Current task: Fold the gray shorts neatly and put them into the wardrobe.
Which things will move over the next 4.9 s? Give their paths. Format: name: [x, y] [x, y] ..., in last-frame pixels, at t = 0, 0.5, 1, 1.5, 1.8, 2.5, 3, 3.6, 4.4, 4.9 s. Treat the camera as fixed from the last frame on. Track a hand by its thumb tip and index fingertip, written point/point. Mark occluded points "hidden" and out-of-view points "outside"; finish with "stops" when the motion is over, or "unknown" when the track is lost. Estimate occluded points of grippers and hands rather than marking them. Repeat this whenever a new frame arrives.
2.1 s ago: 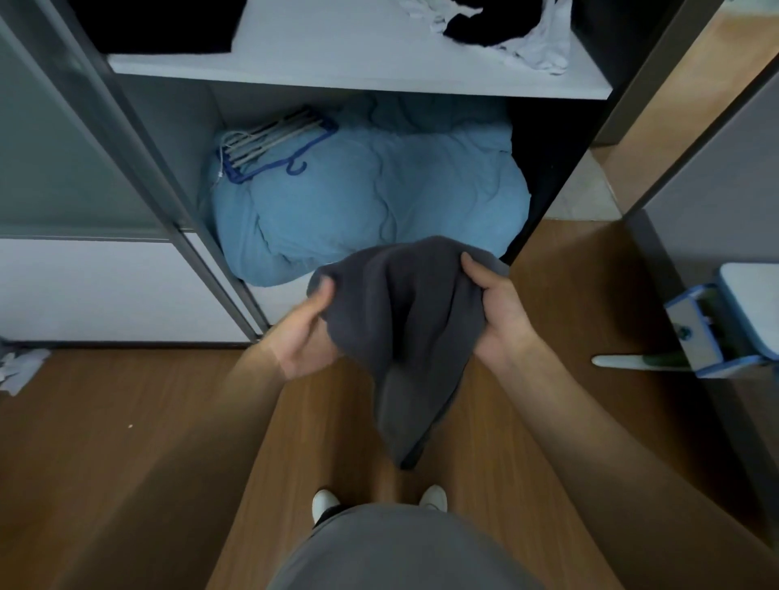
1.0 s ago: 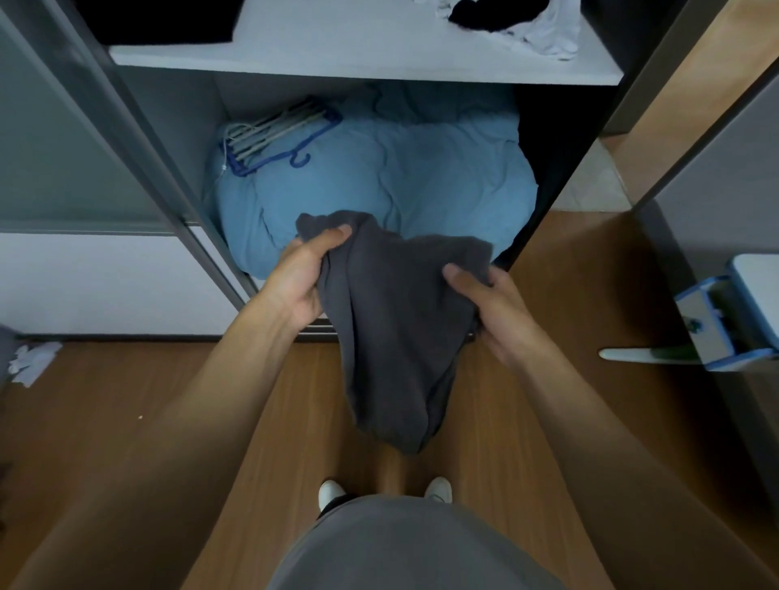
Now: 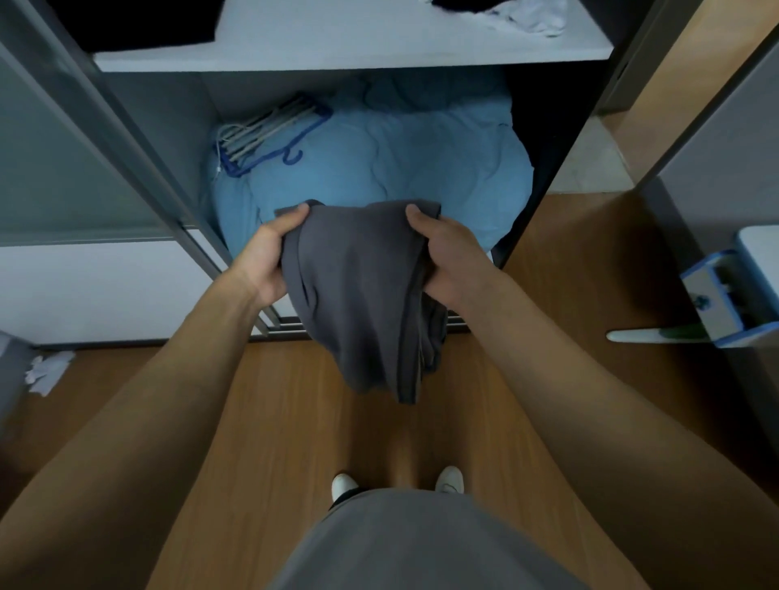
gray shorts: [363, 288] [380, 288] [381, 308] [376, 315] [397, 314] [390, 296] [374, 319] [320, 304] [249, 296] [247, 150]
left hand: [306, 208]/[326, 215] [331, 225]/[308, 192] [345, 284]/[350, 243] [322, 293]/[324, 270] [368, 302]/[361, 277] [366, 224]/[383, 234] [260, 269]/[262, 293] [269, 335]/[299, 312] [217, 292]/[230, 271] [205, 192]/[208, 166]
right hand: [403, 212]/[392, 214] [437, 226]/[437, 234] [423, 287]/[415, 247] [424, 263]/[423, 257] [437, 236]/[425, 233] [418, 321]/[416, 291] [403, 279]/[385, 275] [350, 257]/[324, 246] [291, 297]/[301, 294] [301, 183]/[288, 150]

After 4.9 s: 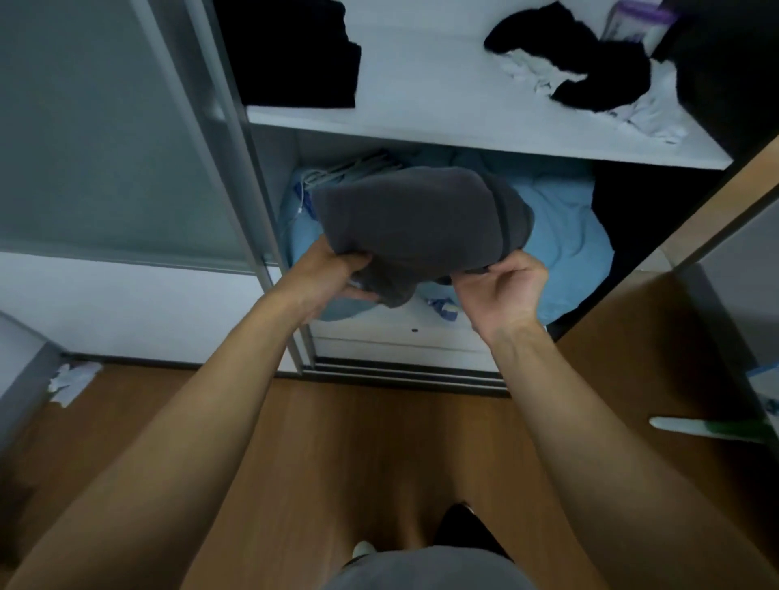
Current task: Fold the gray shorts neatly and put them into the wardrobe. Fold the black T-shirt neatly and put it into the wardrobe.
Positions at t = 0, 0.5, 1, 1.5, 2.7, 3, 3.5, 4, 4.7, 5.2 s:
gray shorts: [420, 225] outside [425, 73] [416, 80] [388, 83] stops
black T-shirt: [582, 55] [582, 55] [582, 55] [582, 55] [581, 74] [575, 78] [562, 53] [518, 80] [533, 220] [568, 330]
left hand: [368, 258]/[372, 233] outside [397, 34]/[395, 57] [387, 50]/[363, 25] [548, 63]/[555, 60] [594, 27]/[583, 60] outside [539, 36]/[536, 44] [551, 197]/[544, 189] [534, 278]/[535, 286]
right hand: [486, 269]/[490, 240] outside [489, 59]/[481, 77] [456, 53]/[456, 63] [617, 71]/[633, 81] [631, 42]/[628, 50] [622, 26]/[611, 37] outside [575, 190]/[554, 198] [684, 243]/[673, 219]

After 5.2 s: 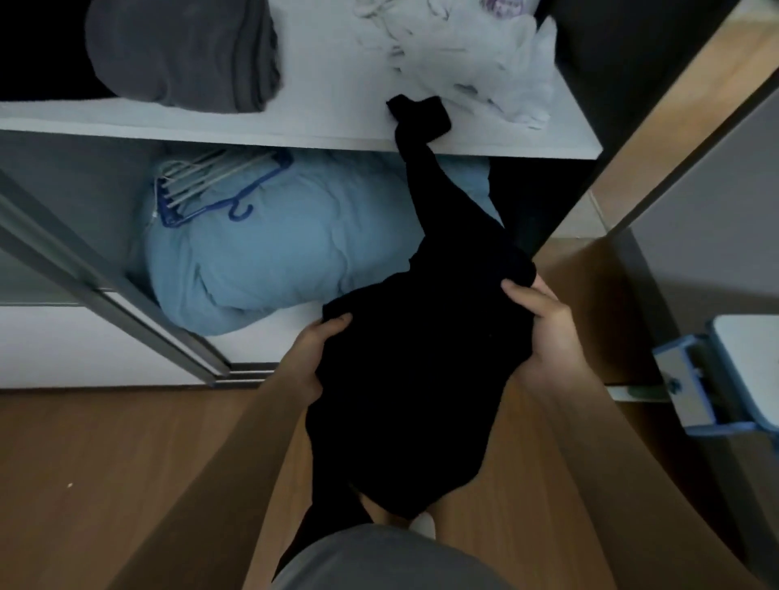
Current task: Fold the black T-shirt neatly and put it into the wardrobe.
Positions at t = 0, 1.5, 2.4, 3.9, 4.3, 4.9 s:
black T-shirt: [420, 365] [357, 463] [355, 469] [393, 486] [384, 532] [360, 523]
left hand: [357, 317]/[372, 321] [365, 379]/[373, 373] [284, 455]/[283, 455] [358, 409]/[372, 419] [372, 411]/[391, 415] [354, 436]/[366, 436]
right hand: [499, 284]/[488, 251] [453, 443]/[455, 457] [392, 364]/[406, 373] [438, 402]/[431, 391] [385, 455]/[367, 425] [378, 474]/[365, 419]

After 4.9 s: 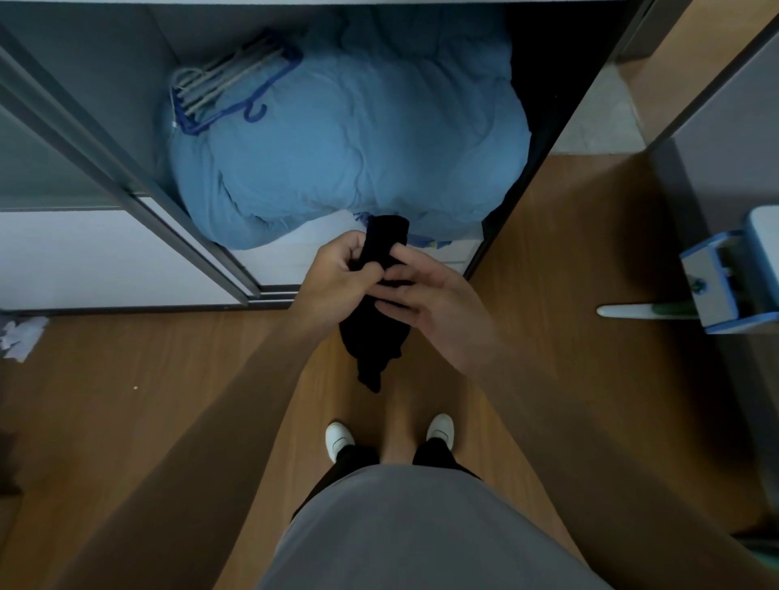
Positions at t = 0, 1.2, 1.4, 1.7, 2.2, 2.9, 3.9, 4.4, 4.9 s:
black T-shirt: [377, 319] [381, 324] [375, 320] [371, 320] [346, 326] [358, 304] [389, 324] [391, 336] [359, 346]
left hand: [372, 271]/[381, 261] [346, 303]/[351, 307] [352, 309]/[352, 313] [319, 304]/[325, 306] [285, 277]/[290, 289] [297, 267]/[312, 257] [330, 321]/[330, 328] [279, 322]/[298, 312] [278, 293]/[295, 291]
right hand: [393, 293]/[380, 249] [381, 267]/[398, 274] [364, 261]/[383, 268] [379, 262]/[395, 264] [414, 293]/[372, 290] [424, 247]/[400, 248] [378, 275]/[352, 262] [415, 301]/[385, 300] [365, 339]/[383, 327]

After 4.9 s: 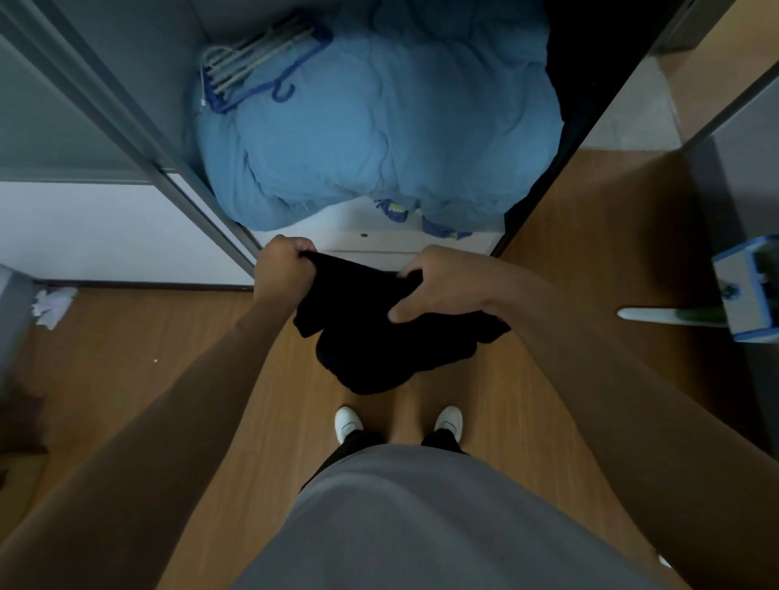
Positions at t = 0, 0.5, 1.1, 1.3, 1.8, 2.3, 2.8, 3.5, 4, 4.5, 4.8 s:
black T-shirt: [377, 326] [401, 319] [424, 287] [408, 288] [403, 265] [407, 277] [402, 269] [408, 317] [398, 273] [406, 295] [380, 270]
left hand: [299, 269]/[316, 268] [376, 268]/[388, 260] [404, 277]/[409, 300] [383, 239]/[393, 255] [360, 221]/[367, 236] [383, 181]/[409, 199] [380, 188]/[410, 201] [373, 248]/[397, 253] [361, 213]/[384, 224] [360, 230]/[369, 236] [352, 213]/[353, 220]
right hand: [386, 317]/[404, 307] [381, 291]/[390, 296] [424, 190]/[417, 184] [469, 190]/[431, 204] [434, 242]/[436, 229] [445, 242]/[432, 227] [445, 245]/[431, 222] [413, 239]/[419, 244] [428, 257]/[423, 248] [479, 231]/[488, 221] [428, 274]/[439, 235]

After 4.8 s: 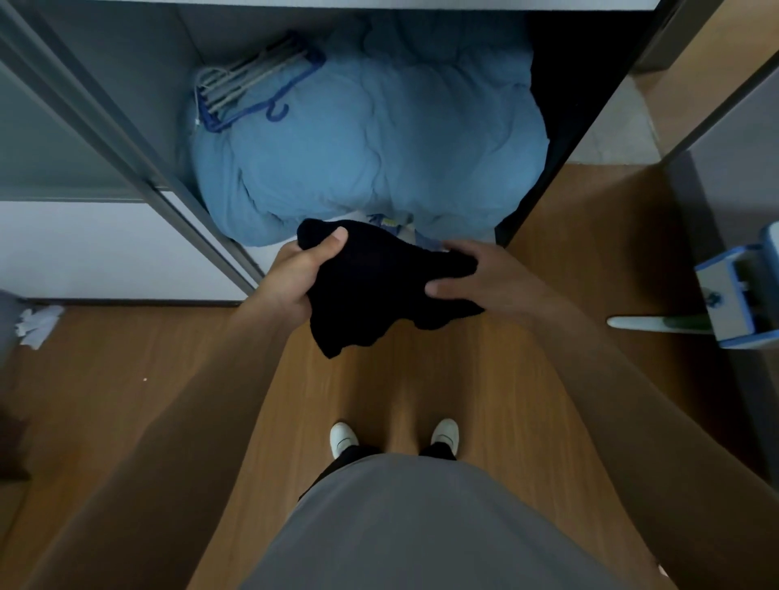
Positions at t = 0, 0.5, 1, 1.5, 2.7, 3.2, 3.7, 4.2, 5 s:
black T-shirt: [377, 286] [397, 280] [380, 262] [360, 280] [201, 140] outside outside outside outside
left hand: [349, 231]/[350, 237] [320, 207]/[333, 217] [320, 238]/[329, 216] [314, 240]/[348, 238] [119, 169]/[127, 103] outside outside outside outside
right hand: [424, 289]/[434, 251] [435, 250]/[435, 235] [423, 189]/[399, 198] [376, 203]/[365, 202] [289, 125]/[280, 111] outside outside outside outside

